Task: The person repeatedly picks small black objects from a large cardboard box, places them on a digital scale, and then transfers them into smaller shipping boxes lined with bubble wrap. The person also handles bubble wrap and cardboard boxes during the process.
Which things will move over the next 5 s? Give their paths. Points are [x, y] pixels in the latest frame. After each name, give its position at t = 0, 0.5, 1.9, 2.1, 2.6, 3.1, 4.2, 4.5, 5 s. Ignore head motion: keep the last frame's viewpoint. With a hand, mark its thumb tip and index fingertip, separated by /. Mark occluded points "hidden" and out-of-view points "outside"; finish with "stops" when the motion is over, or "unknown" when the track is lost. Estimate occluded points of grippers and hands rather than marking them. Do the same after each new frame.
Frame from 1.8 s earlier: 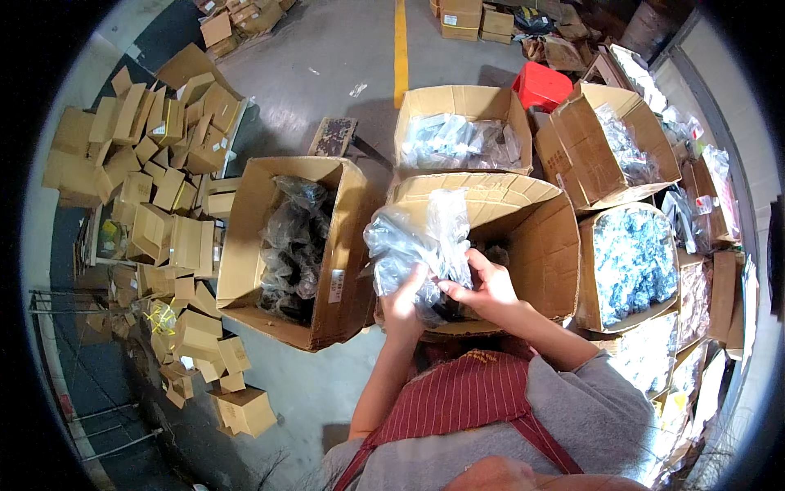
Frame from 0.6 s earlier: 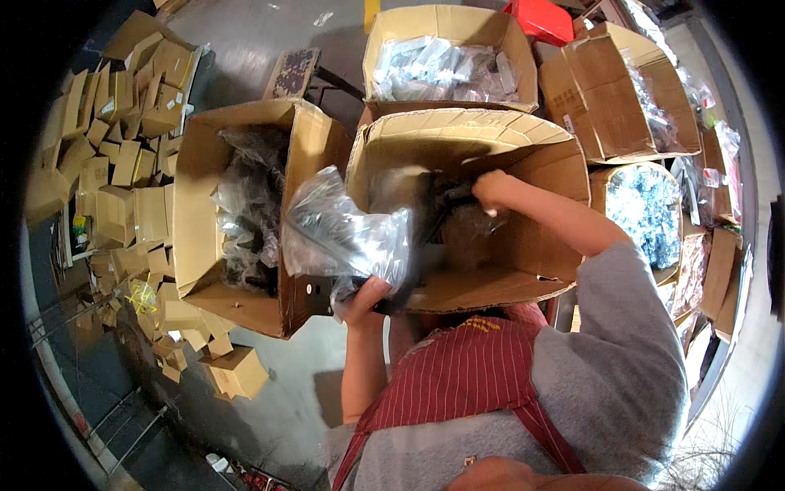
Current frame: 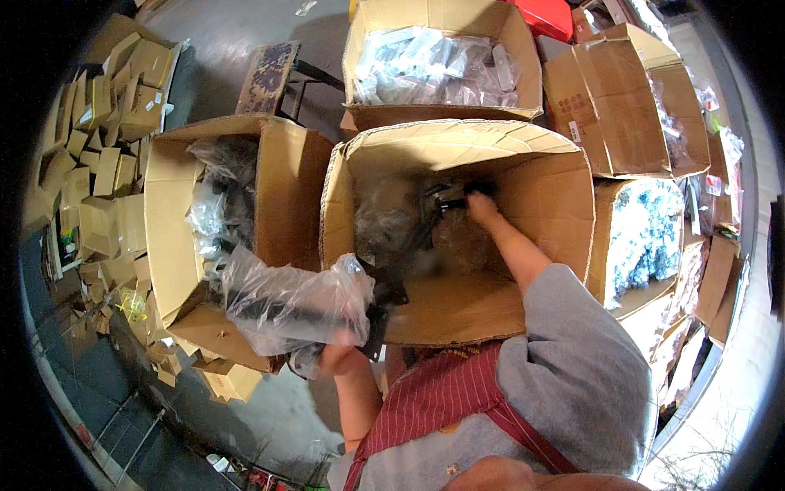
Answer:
bundle of black legs in plastic bags: [300, 309] [307, 310] [451, 349] [478, 372] [520, 457] [517, 473] [582, 451] [564, 454] [554, 458]
black metal leg with square plate: [456, 203] [451, 203] [601, 294] [616, 368] [564, 486] outside outside [559, 489] [561, 460]
left hand: [334, 342]/[324, 292] [341, 345]/[335, 297] [462, 365]/[475, 346] [496, 387]/[507, 377] [523, 468]/[534, 471] [519, 482]/[527, 485] [580, 461]/[584, 454] [581, 456]/[575, 460] [575, 466]/[571, 462]
right hand: [470, 211]/[469, 203] [466, 206]/[465, 200] [573, 318]/[566, 290] [584, 385]/[591, 359] [552, 486]/[561, 476] outside [561, 490]/[570, 487] [575, 489]/[579, 485] [586, 453]/[588, 448]

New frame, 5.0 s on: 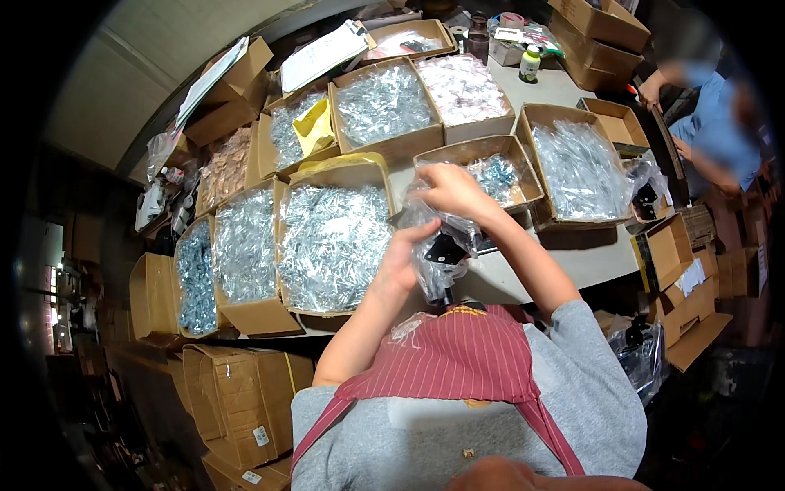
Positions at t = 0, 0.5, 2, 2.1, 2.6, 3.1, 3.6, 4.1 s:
bundle of black legs in plastic bags: [437, 255] [423, 233] [355, 214] [370, 197] [488, 90] [601, 94] [620, 124] [620, 124]
black metal leg with square plate: [451, 231] [422, 215] hidden hidden hidden hidden hidden hidden
small cardboard weighing tray: [485, 178] [485, 178] [573, 145] [616, 126] [637, 99] [687, 114] [690, 160] [469, 173]
pile of assorted hardware packets: [493, 178] [493, 178] [571, 145] [617, 128] [627, 124] [633, 122] hidden hidden
left hand: [432, 212]/[449, 210] [392, 196]/[415, 191] [339, 172]/[363, 173] [359, 156]/[378, 160] [500, 73]/[501, 82] [609, 91]/[605, 95] [578, 105]/[573, 89] [333, 145]/[322, 135]
right hand: [414, 194]/[420, 183] [386, 180]/[385, 173] [636, 189]/[616, 179] [663, 173]/[650, 167] [637, 127]/[662, 112] [675, 144]/[704, 144] [705, 213]/[706, 214] [522, 191]/[522, 186]

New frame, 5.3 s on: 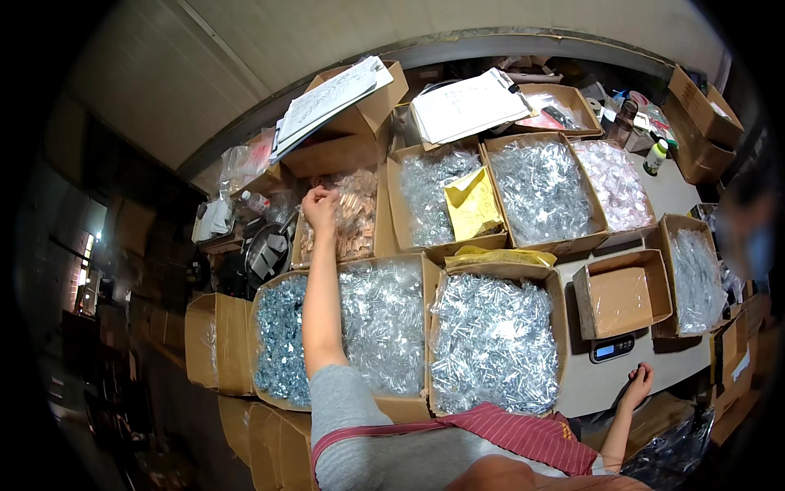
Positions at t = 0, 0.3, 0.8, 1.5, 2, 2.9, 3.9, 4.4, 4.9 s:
small packet of copper-colored parts: [331, 196] [335, 188] [415, 187] [510, 181] [572, 304] [572, 304] hidden hidden hidden
left hand: [332, 191]/[327, 197] [334, 175]/[330, 178] [432, 185]/[430, 184] [550, 175]/[546, 180] [626, 224]/[621, 204] [657, 249]/[656, 242] [534, 261]/[531, 260] [478, 296]/[475, 291] [496, 290]/[490, 284]
right hand: [642, 367]/[640, 364] [642, 370]/[640, 367] [639, 371]/[637, 370] [632, 363]/[635, 360] [657, 365]/[659, 360] stops

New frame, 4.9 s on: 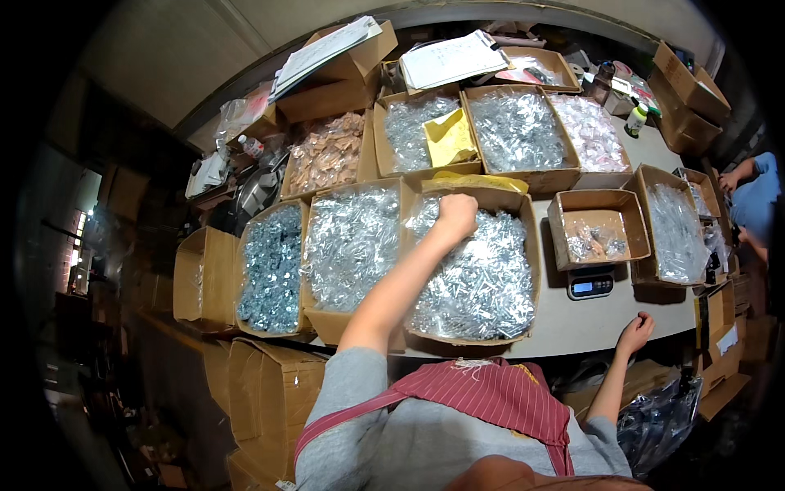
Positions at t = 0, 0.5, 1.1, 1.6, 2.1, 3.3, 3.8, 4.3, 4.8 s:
small packet of silver screws: [461, 209] [347, 219] [408, 223] [584, 241] hidden hidden hidden hidden hidden
clear packet of metal fittings: hidden hidden hidden hidden hidden [205, 269] [253, 245] [563, 204] [592, 222]
left hand: [470, 221]/[464, 216] [338, 202]/[346, 191] [408, 213]/[414, 206] [587, 251]/[588, 234] [331, 246]/[332, 235] [197, 268]/[200, 267] [232, 209]/[251, 231] [580, 175]/[580, 193] [342, 287]/[352, 282]
right hand: [640, 318]/[642, 314] [639, 319]/[643, 314] [632, 318]/[633, 313] [634, 320]/[635, 314] [638, 315]/[641, 309] [571, 318]/[583, 312] [555, 328]/[561, 319] [531, 329]/[543, 317] [550, 328]/[547, 319]

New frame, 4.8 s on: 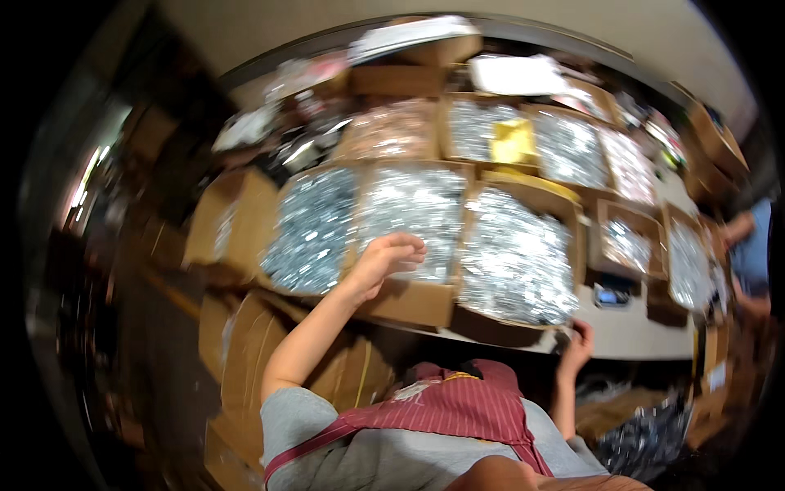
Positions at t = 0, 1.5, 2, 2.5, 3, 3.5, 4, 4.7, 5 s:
clear packet of long metal brackets: hidden [181, 288] [318, 308] [622, 245] hidden hidden hidden hidden hidden
left hand: [411, 247]/[421, 245] [183, 298]/[188, 292] [287, 342]/[290, 348] [338, 355]/[337, 348] [370, 379]/[370, 366] [327, 374]/[323, 383] [357, 366]/[362, 365] [371, 390]/[368, 391] [318, 381]/[325, 382]
right hand: [575, 333]/[574, 324] [386, 263]/[391, 242] [318, 298]/[326, 286] [495, 261]/[515, 253] [490, 270]/[496, 253] [491, 259]/[494, 241] [497, 262]/[501, 242] stops

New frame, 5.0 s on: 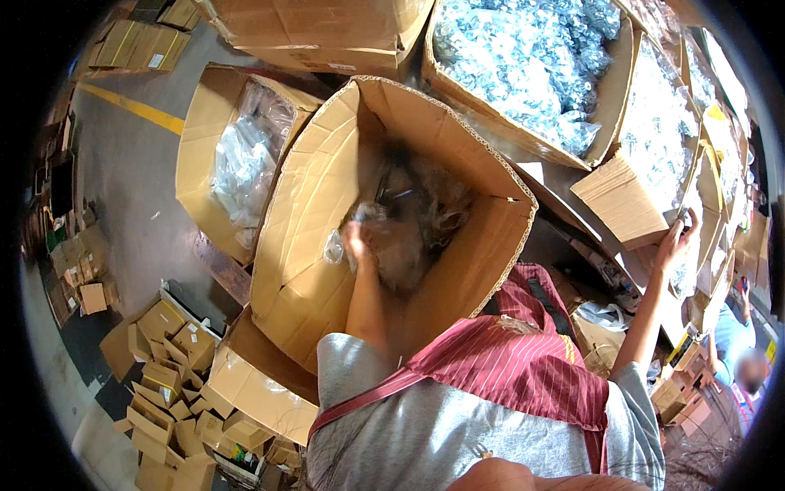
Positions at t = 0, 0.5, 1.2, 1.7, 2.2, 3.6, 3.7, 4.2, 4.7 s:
crumpled clear plastic bags with parts: hidden hidden hidden hidden [383, 207] [417, 191] [418, 186] [352, 272] [297, 308]
left hand: [357, 222]/[363, 222] [428, 259]/[420, 251] [407, 245]/[411, 243] [431, 216]/[423, 216] [396, 226]/[394, 222] [436, 211]/[430, 204] [409, 193]/[408, 188] [352, 288]/[336, 262] [309, 320]/[298, 314]
right hand: [681, 220]/[691, 209] [682, 217]/[691, 206] [681, 212]/[690, 201] [683, 215]/[695, 206] [682, 209]/[692, 197] [681, 212]/[688, 204] [679, 214]/[685, 201] [438, 204]/[419, 196] [415, 183]/[419, 172]

